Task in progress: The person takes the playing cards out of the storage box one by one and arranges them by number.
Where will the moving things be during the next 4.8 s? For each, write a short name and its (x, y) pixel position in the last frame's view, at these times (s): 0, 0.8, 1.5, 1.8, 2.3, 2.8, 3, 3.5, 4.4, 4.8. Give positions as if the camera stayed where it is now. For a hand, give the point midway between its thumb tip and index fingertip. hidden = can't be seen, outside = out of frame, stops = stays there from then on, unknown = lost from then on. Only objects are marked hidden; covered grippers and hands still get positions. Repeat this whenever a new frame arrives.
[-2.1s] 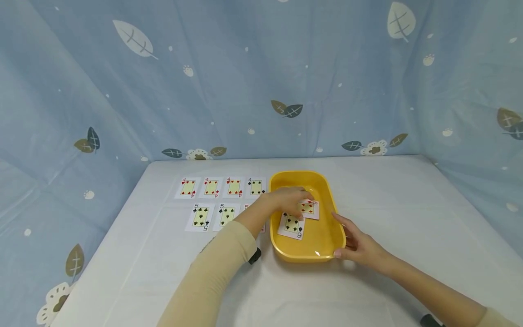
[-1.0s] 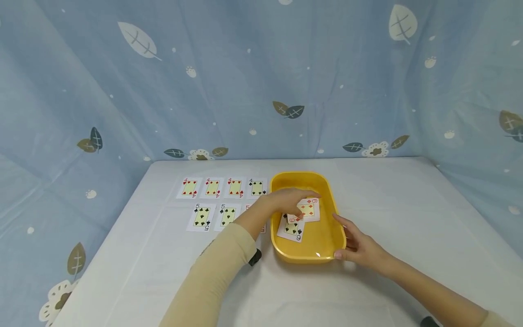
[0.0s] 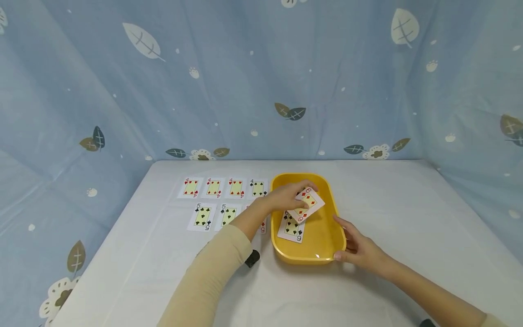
six of diamonds playing card: (305, 205) (302, 193) (288, 197) (279, 204) (262, 215) (252, 228) (252, 234) (252, 246) (251, 252) (251, 253)
left hand: (313, 200) (307, 186) (290, 188) (280, 196) (262, 207) (253, 219) (254, 226) (253, 240) (252, 246) (253, 248)

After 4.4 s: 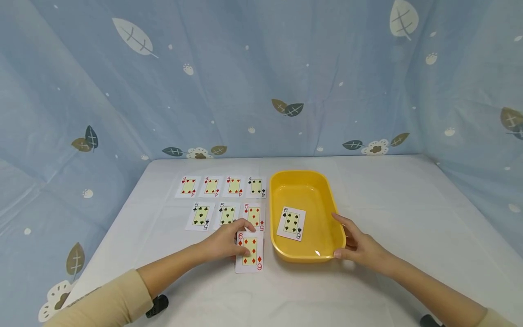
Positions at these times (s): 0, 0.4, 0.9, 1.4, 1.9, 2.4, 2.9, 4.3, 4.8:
left hand: (251, 246) (252, 247) (252, 249) (250, 247) (254, 233) (261, 218) (273, 211) (295, 203) (302, 209)

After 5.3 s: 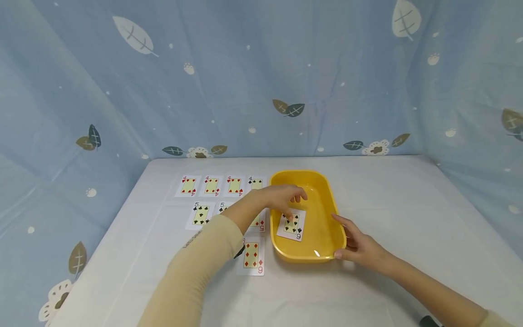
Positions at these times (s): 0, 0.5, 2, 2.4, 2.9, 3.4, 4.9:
six of spades playing card: (291, 224) (291, 224) (304, 214) (302, 202) (284, 194) (268, 211) (215, 249)
left hand: (299, 212) (295, 217) (303, 203) (298, 190) (280, 181) (263, 197) (209, 236)

